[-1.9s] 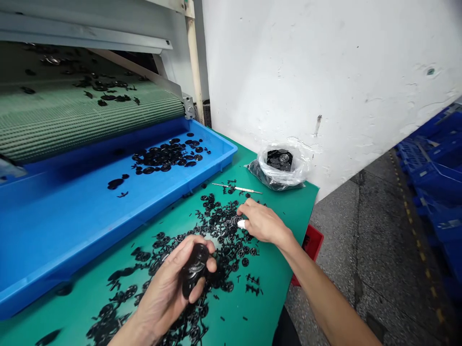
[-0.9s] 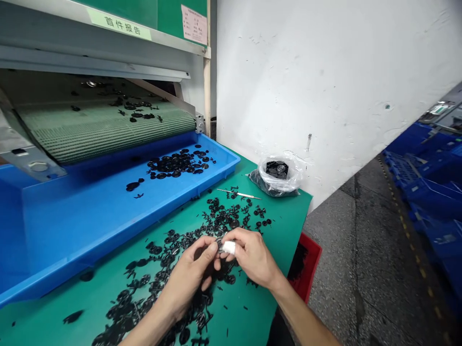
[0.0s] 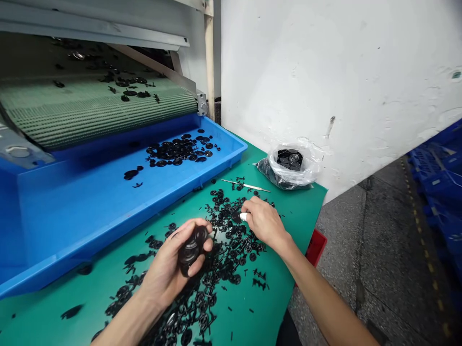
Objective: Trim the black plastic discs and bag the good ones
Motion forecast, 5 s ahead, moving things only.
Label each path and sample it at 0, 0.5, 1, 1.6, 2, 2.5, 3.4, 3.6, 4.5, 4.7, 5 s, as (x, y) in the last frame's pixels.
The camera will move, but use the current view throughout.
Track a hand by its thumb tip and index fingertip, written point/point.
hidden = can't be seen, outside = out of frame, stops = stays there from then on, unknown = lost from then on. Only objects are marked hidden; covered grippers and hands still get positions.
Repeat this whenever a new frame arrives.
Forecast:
stack of black plastic discs: (192, 249) (180, 248) (177, 267) (220, 288) (234, 327) (247, 298) (302, 156) hidden hidden hidden hidden
thin metal trimming tool: (245, 185) (245, 185) (245, 185) (245, 185) (245, 185) (245, 185) (245, 185) (245, 185) (252, 189) (262, 206) (249, 277)
pile of small black plastic parts: (206, 258) (206, 258) (206, 258) (206, 258) (206, 258) (206, 258) (206, 258) (206, 258) (206, 258) (206, 258) (198, 282)
left hand: (201, 222)/(207, 224) (204, 225)/(205, 225) (194, 220)/(201, 237) (236, 274)/(223, 303) (250, 301)/(242, 326) (261, 273)/(251, 306) (307, 156)/(307, 150) (250, 180)/(253, 181) (110, 283)/(124, 260) (131, 264)/(138, 258) (136, 284)/(142, 258)
right hand: (251, 213)/(244, 216) (246, 218)/(234, 215) (243, 215)/(232, 217) (248, 269)/(227, 269) (247, 310)/(232, 299) (262, 263)/(250, 261) (279, 216)/(273, 201) (253, 218)/(242, 205) (268, 201)/(256, 196) (269, 210)/(260, 206) (262, 269)/(253, 268)

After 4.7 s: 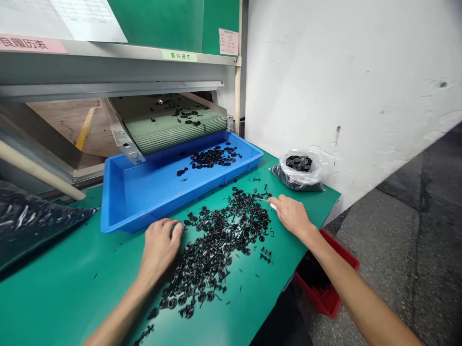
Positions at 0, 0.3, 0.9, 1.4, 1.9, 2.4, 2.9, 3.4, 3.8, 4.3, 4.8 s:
thin metal trimming tool: (274, 203) (259, 257) (246, 284) (226, 266) (249, 212) (243, 231) (236, 252) (228, 279) (226, 278) (225, 278) (226, 282)
pile of small black plastic parts: (220, 242) (219, 240) (223, 238) (238, 219) (237, 213) stops
small black plastic disc: hidden hidden hidden hidden hidden (213, 251) (216, 266) (216, 269) (216, 269) (213, 270) (215, 274)
left hand: (180, 223)/(182, 224) (183, 234)/(185, 223) (181, 221)/(188, 217) (192, 289)/(193, 262) (190, 246)/(195, 241) (210, 258)/(213, 253) (216, 268)/(217, 266) (218, 272)/(217, 269) (219, 272)/(218, 271) (217, 274)/(216, 272) (217, 276)/(219, 278)
right hand: (278, 203)/(271, 201) (268, 245)/(261, 245) (240, 260)/(229, 257) (210, 262)/(208, 257) (246, 205)/(235, 198) (254, 252)/(239, 237) (244, 274)/(222, 259) (242, 279)/(222, 274) (238, 273)/(220, 272) (235, 274)/(220, 273) (232, 276)/(221, 283)

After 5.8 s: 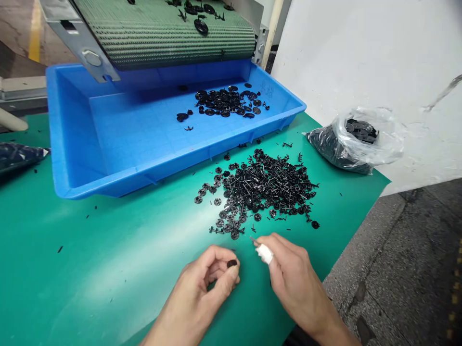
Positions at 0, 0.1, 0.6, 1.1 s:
small black plastic disc: hidden hidden (226, 237) (220, 270)
left hand: (241, 267)/(240, 271) (233, 263)/(234, 269) (226, 249)/(230, 253) (228, 266)/(222, 254)
right hand: (270, 257)/(250, 256) (264, 250)/(245, 239) (243, 240)/(228, 236) (254, 236)/(240, 241)

